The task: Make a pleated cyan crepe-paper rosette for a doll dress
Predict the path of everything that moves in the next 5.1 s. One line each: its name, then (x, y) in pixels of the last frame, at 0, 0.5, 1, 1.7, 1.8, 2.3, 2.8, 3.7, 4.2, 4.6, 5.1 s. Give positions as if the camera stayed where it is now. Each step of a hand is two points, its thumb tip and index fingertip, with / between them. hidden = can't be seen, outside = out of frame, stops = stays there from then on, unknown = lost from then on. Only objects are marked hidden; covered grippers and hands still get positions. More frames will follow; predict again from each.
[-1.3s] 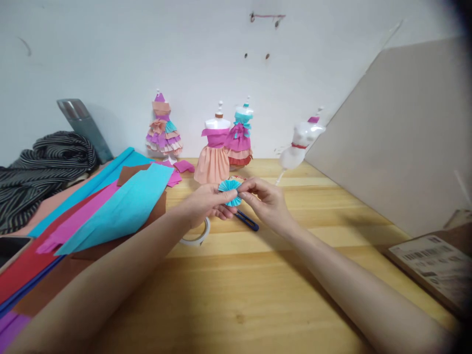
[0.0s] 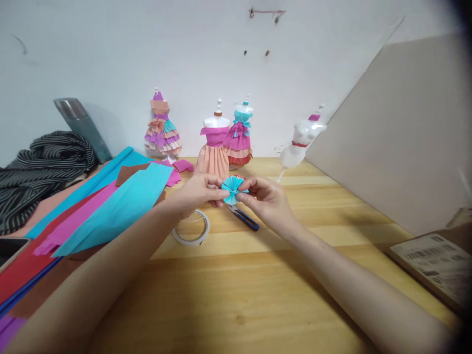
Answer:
pleated cyan paper rosette: (234, 190) (232, 189) (235, 187) (228, 181) (229, 180) (223, 171) (220, 170) (223, 174) stops
dark blue thread snips: (245, 218) (245, 218) (245, 218) (238, 213) (240, 213) (257, 181) (250, 183) (242, 185) stops
left hand: (235, 196)/(230, 196) (240, 204)/(237, 190) (243, 195)/(236, 188) (236, 181)/(233, 179) (236, 182)/(233, 179) (229, 171)/(228, 166) (226, 167)/(222, 158) (231, 169)/(227, 174) stops
right hand: (235, 196)/(241, 192) (234, 196)/(241, 195) (236, 192)/(241, 191) (245, 220)/(248, 219) (248, 220)/(249, 222) (254, 183)/(246, 178) (246, 185)/(236, 174) (241, 190)/(235, 197) (241, 189)/(235, 194) (240, 190)/(235, 197) (241, 189)/(237, 197)

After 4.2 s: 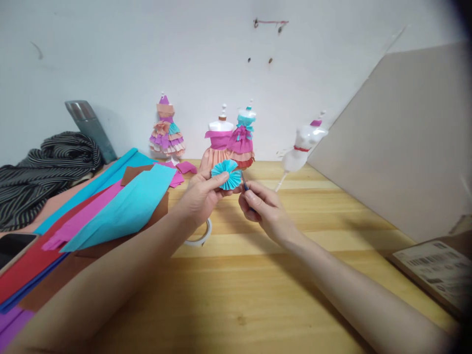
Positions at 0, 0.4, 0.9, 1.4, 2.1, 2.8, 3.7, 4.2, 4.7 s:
left hand: (234, 171)/(230, 176) (235, 173)/(232, 175) (234, 174)/(232, 174) (237, 173)/(233, 176) (234, 175)/(234, 170) (232, 174)/(232, 174) (236, 181)/(235, 177) (237, 178)/(236, 176) (234, 173)/(229, 177)
right hand: (244, 191)/(238, 195) (243, 192)/(238, 198) (244, 191)/(240, 199) (245, 191)/(241, 200) (244, 191)/(239, 198) (243, 194)/(237, 200) (249, 188)/(242, 190) (250, 188)/(242, 187) (247, 193)/(235, 197)

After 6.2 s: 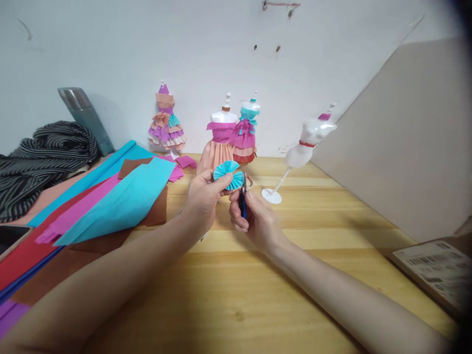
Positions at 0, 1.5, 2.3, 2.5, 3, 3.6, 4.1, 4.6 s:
pleated cyan paper rosette: (229, 176) (228, 170) (239, 186) (239, 195) (238, 200) (238, 181) (237, 180) (234, 179)
dark blue thread snips: (243, 198) (256, 187) (265, 174) (264, 180) (260, 186) (265, 182) (262, 182) (255, 186)
left hand: (238, 173)/(232, 174) (237, 169)/(234, 169) (249, 192)/(238, 190) (249, 203)/(245, 195) (245, 206)/(242, 171) (248, 187)/(242, 188) (244, 183)/(242, 181) (239, 183)/(237, 183)
right hand: (246, 191)/(235, 200) (255, 183)/(244, 187) (255, 180)/(248, 177) (246, 186)/(248, 191) (238, 195)/(253, 198) (244, 186)/(252, 189) (262, 177)/(253, 184) (255, 182)/(247, 192)

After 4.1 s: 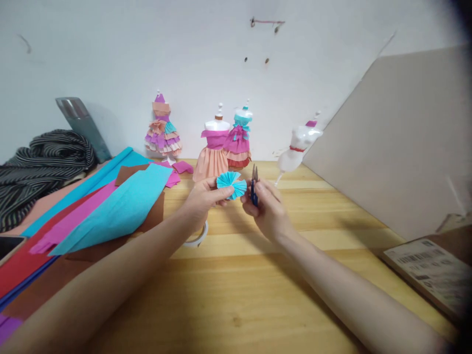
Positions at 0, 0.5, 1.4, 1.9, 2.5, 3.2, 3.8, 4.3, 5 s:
pleated cyan paper rosette: (232, 185) (228, 185) (230, 188) (229, 189) (228, 188) (227, 188) (225, 188) (223, 187) (220, 186)
dark blue thread snips: (254, 187) (248, 191) (245, 193) (245, 194) (243, 195) (241, 189) (239, 188) (238, 190) (239, 198)
left hand: (238, 188)/(236, 186) (233, 188)/(231, 188) (234, 193)/(235, 193) (233, 194)/(232, 196) (232, 192)/(233, 194) (232, 194)/(227, 195) (228, 196)/(227, 196) unknown
right hand: (254, 182)/(247, 189) (248, 187)/(242, 196) (244, 190)/(243, 206) (244, 191)/(236, 204) (242, 192)/(240, 209) (241, 191)/(243, 205) (239, 192)/(240, 206) (237, 193)/(240, 209) (237, 193)/(235, 207)

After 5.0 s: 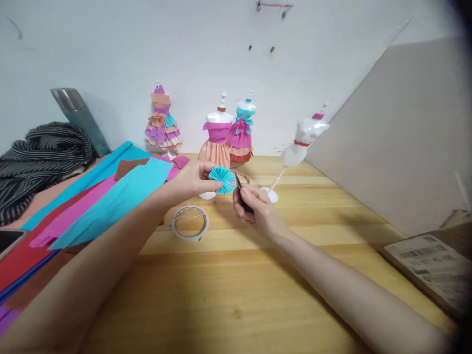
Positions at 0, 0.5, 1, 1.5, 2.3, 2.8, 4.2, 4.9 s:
pleated cyan paper rosette: (222, 180) (221, 178) (226, 183) (225, 185) (223, 183) (223, 184) hidden (223, 198)
dark blue thread snips: (241, 193) (244, 191) (242, 195) (240, 192) (246, 190) (249, 181) (269, 186) (240, 190)
right hand: (239, 187)/(236, 202) (244, 185)/(237, 197) (240, 189)/(239, 203) (239, 189)/(241, 205) (245, 185)/(240, 199) (240, 183)/(245, 188) (259, 179)/(257, 194) (242, 185)/(232, 191)

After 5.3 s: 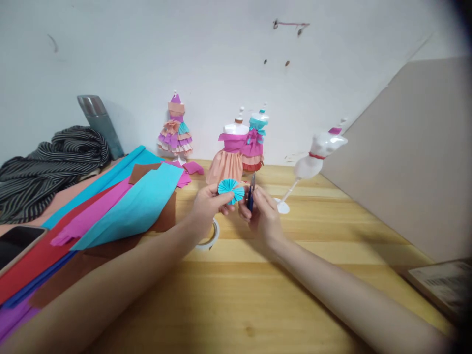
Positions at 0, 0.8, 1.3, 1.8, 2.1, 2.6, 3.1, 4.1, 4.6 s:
pleated cyan paper rosette: (232, 191) (229, 205) (230, 205) (230, 205) (228, 205) (229, 205) (229, 206) (230, 207) (233, 210)
dark blue thread snips: (251, 196) (242, 212) (242, 213) (242, 213) (243, 210) (240, 211) (240, 211) (241, 212) (243, 204)
left hand: (237, 195)/(235, 194) (232, 208)/(233, 206) (232, 208)/(233, 206) (233, 209)/(233, 207) (231, 207)/(233, 207) (231, 206)/(232, 208) (231, 207)/(232, 208) (232, 208)/(233, 210) (236, 214)/(235, 213)
right hand: (253, 189)/(245, 196) (245, 208)/(240, 213) (244, 207)/(240, 213) (244, 207)/(240, 213) (244, 206)/(241, 212) (241, 208)/(238, 213) (241, 209)/(238, 212) (242, 208)/(238, 212) (243, 204)/(245, 208)

